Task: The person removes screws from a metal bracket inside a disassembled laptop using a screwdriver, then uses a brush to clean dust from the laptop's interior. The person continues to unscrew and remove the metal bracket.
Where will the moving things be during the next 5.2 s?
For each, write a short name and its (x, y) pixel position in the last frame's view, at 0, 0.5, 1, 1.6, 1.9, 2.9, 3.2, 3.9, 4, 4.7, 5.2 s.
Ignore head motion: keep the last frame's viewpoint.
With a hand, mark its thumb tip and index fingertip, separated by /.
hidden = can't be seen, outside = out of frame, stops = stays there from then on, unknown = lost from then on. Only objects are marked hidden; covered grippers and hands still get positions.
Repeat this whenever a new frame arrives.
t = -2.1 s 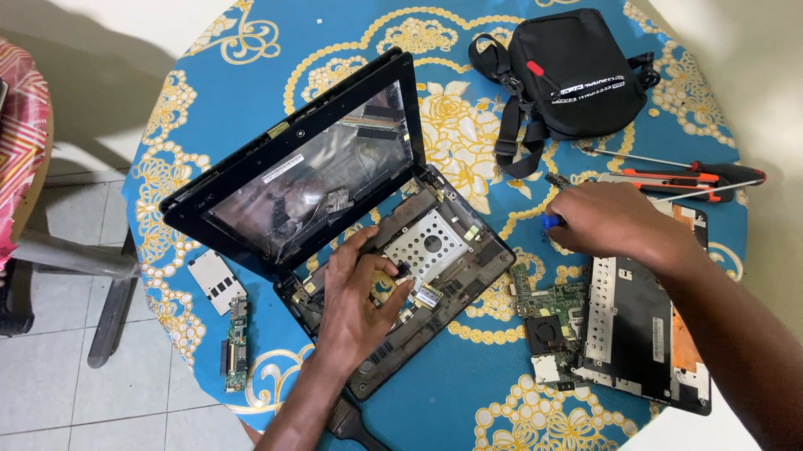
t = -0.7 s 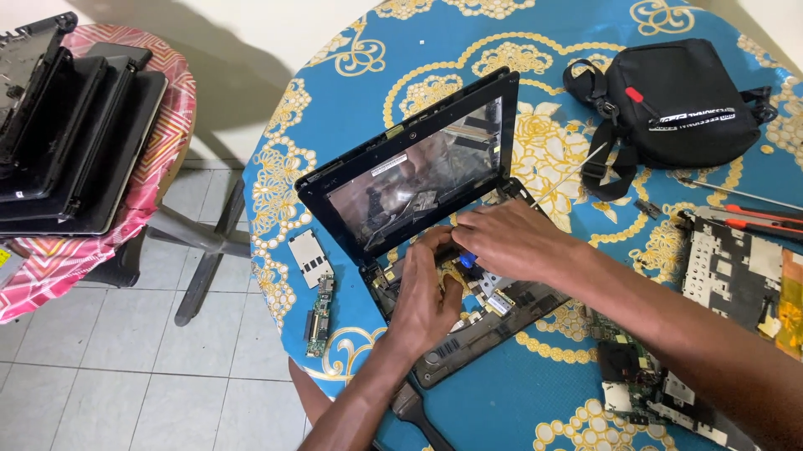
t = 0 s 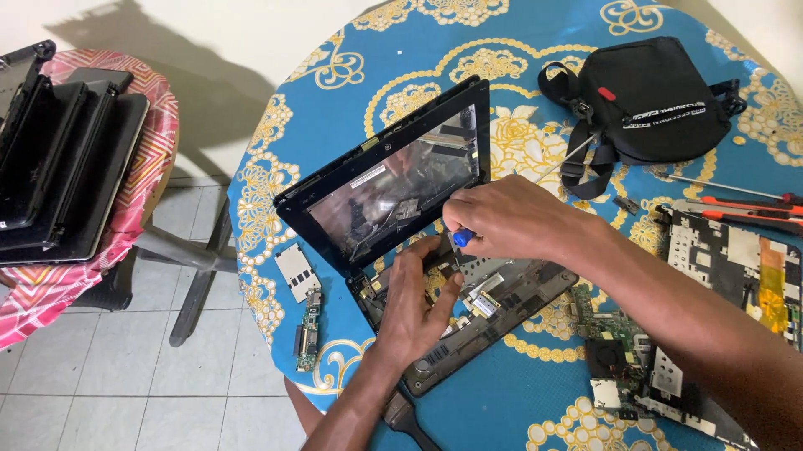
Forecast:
perforated silver metal bracket: (474, 261) (466, 252) (448, 234) (318, 301) (298, 222) (315, 216) (326, 220) (342, 224) (340, 225) (354, 228) (354, 228)
black screwdriver with blue cap: (527, 188) (555, 184) (633, 285) (621, 312) (625, 309) (568, 398) (573, 409) stops
black-handled paintbrush: (409, 423) (409, 423) (409, 423) (409, 423) (409, 423) (409, 423) (413, 426) (575, 257) (564, 252) (480, 311) (510, 265)
left hand: (456, 278)/(442, 244) (440, 270)/(443, 296) (426, 261)/(433, 276) (305, 310)/(325, 284) (290, 258)/(309, 257) (308, 258)/(304, 291) (316, 262)/(315, 293) (327, 257)/(324, 293) (323, 258)/(340, 274) (336, 259)/(333, 289) (337, 259)/(328, 290)
right hand: (468, 234)/(469, 232) (465, 225)/(472, 225) (536, 332)/(520, 311) (550, 342)/(507, 320) (543, 342)/(513, 317) outside outside (633, 279)/(608, 255) (590, 286)/(586, 244) (514, 343)/(495, 304) (537, 294)/(525, 263)

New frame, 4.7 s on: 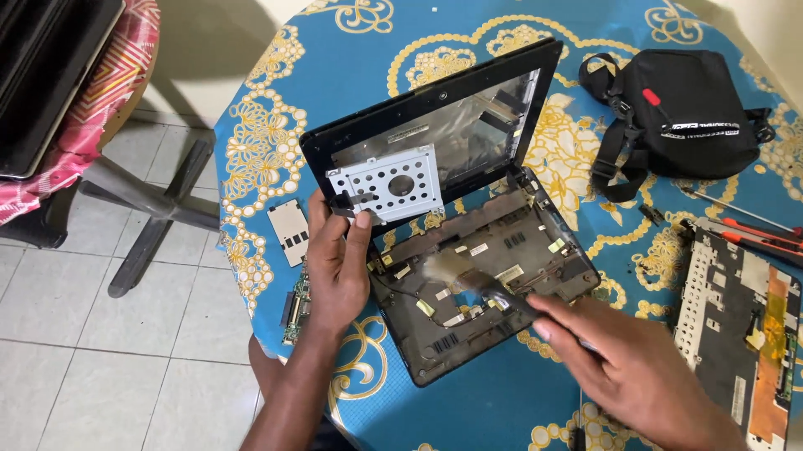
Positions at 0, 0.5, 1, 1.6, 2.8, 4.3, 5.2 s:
black-handled paintbrush: (512, 301) (548, 256) (506, 312) (480, 280) (544, 276) (667, 306) (653, 309)
right hand: (546, 340)/(528, 296) (574, 291)/(565, 255) (540, 346)/(522, 301) (516, 311)/(500, 276) (583, 298)/(564, 278) (677, 335)/(649, 306) (663, 337)/(646, 319)

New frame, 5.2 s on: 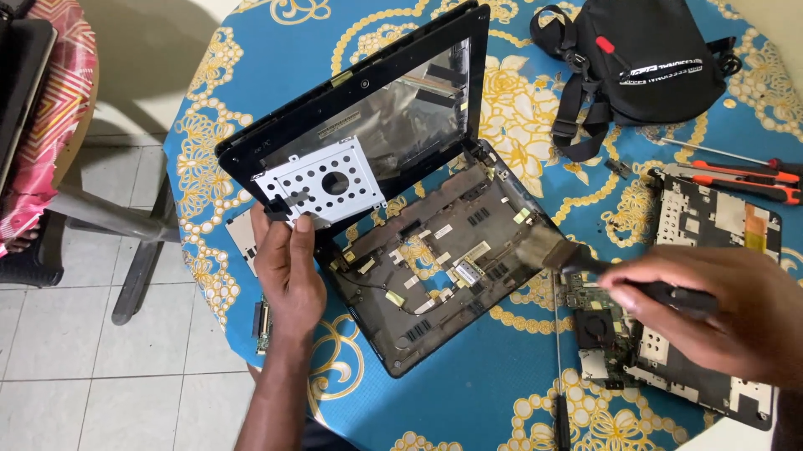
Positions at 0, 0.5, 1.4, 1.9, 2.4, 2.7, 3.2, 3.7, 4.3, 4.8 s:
black-handled paintbrush: (609, 272) (589, 326) (531, 364) (489, 366) (490, 357) (521, 376) (554, 359) (457, 343) (436, 301) (432, 270)
left hand: (303, 224)/(292, 264) (302, 222)/(294, 263) (304, 223)/(294, 262) (299, 221)/(301, 255) (298, 222)/(301, 255) (297, 224)/(313, 242) (297, 222)/(303, 253) (298, 221)/(300, 256) (299, 223)/(310, 248) (299, 221)/(306, 254)
right hand: (621, 299)/(604, 282) (615, 343)/(593, 345) (554, 389)/(526, 362) (502, 401)/(485, 373) (516, 379)/(497, 351) (537, 383)/(524, 367) (586, 371)/(562, 348) (486, 365)/(463, 345) (442, 297)/(429, 297) (440, 272)/(484, 298)

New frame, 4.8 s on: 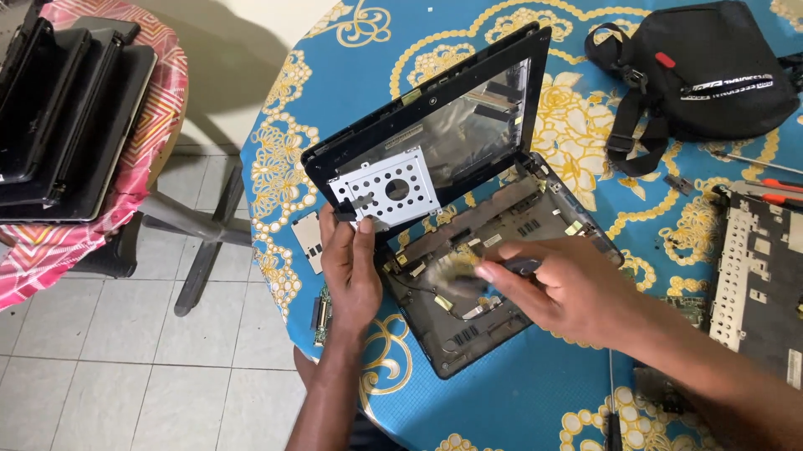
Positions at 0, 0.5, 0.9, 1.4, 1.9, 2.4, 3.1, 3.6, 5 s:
black-handled paintbrush: (484, 276) (484, 268) (502, 291) (492, 272) (583, 201) (506, 238) (613, 181) (616, 170) (624, 190)
left hand: (363, 223)/(366, 254) (363, 225)/(367, 252) (364, 224)/(365, 254) (363, 224)/(367, 255) (366, 224)/(372, 251) (364, 224)/(373, 247) (367, 224)/(358, 262) (366, 226)/(362, 264) (367, 228)/(355, 267)
right hand: (494, 277)/(535, 306) (497, 263)/(492, 272) (500, 266)/(497, 280) (493, 257)/(503, 276) (578, 176)/(596, 213) (525, 253)/(514, 233) (627, 171)/(626, 173) (630, 184)/(617, 161) (622, 153)/(662, 198)

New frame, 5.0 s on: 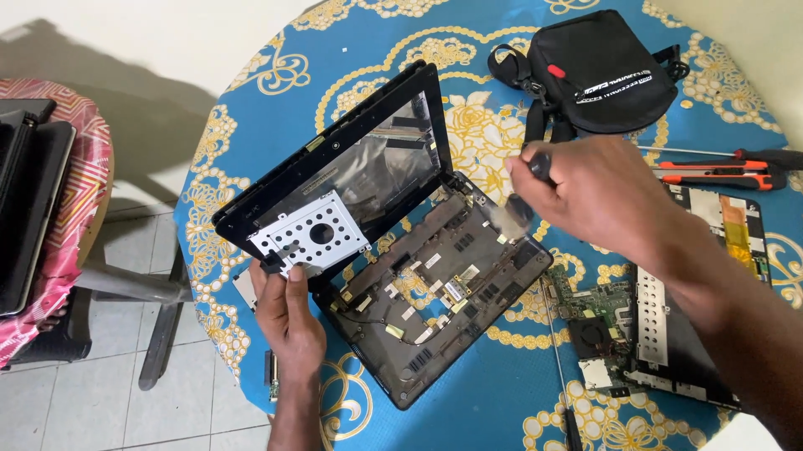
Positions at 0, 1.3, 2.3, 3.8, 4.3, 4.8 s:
black screwdriver with blue cap: (565, 392) (565, 392) (565, 392) (653, 326) (516, 280) (432, 295)
black-handled paintbrush: (524, 198) (555, 258) (499, 401) stops
left hand: (296, 274)/(292, 315) (292, 273)/(302, 303) (292, 273)/(284, 316) (272, 277)/(300, 269) (279, 281)/(302, 271) (281, 282)/(304, 276)
right hand: (517, 164)/(559, 200) (547, 260)/(562, 272) (573, 384)/(553, 356) (703, 278)/(691, 300) (516, 287)/(508, 278) (430, 314)/(412, 288)

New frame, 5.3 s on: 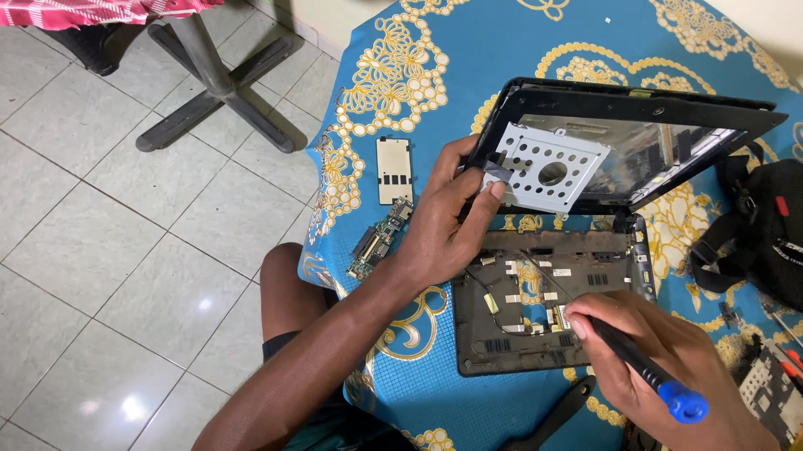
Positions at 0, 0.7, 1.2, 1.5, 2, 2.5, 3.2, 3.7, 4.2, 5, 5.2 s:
perforated silver metal bracket: (546, 172) (546, 170) (545, 171) (546, 171) (548, 170) (545, 171) (545, 170) (547, 173) (546, 175) (529, 170) (537, 173)
black screwdriver with blue cap: (590, 319) (593, 318) (607, 322) (609, 312) (611, 292) (590, 256) (583, 264) (572, 256) (606, 262) (662, 317) (633, 316)
left hand: (496, 192)/(511, 190) (495, 190)/(503, 198) (496, 193)/(508, 193) (497, 191)/(507, 193) (498, 191)/(503, 197) (495, 192)/(509, 188) (495, 193)/(504, 197) (500, 192)/(512, 192) (500, 192)/(517, 178) (489, 193)/(486, 205) (497, 190)/(487, 214)
right hand: (583, 337)/(569, 308) (587, 334)/(574, 316) (602, 332)/(587, 305) (600, 330)/(587, 297) (597, 307)/(593, 274) (574, 264)/(571, 265) (577, 279)/(586, 265) (568, 266)/(593, 277) (595, 270)/(599, 294) (631, 317)/(608, 313) (607, 316)/(594, 308)

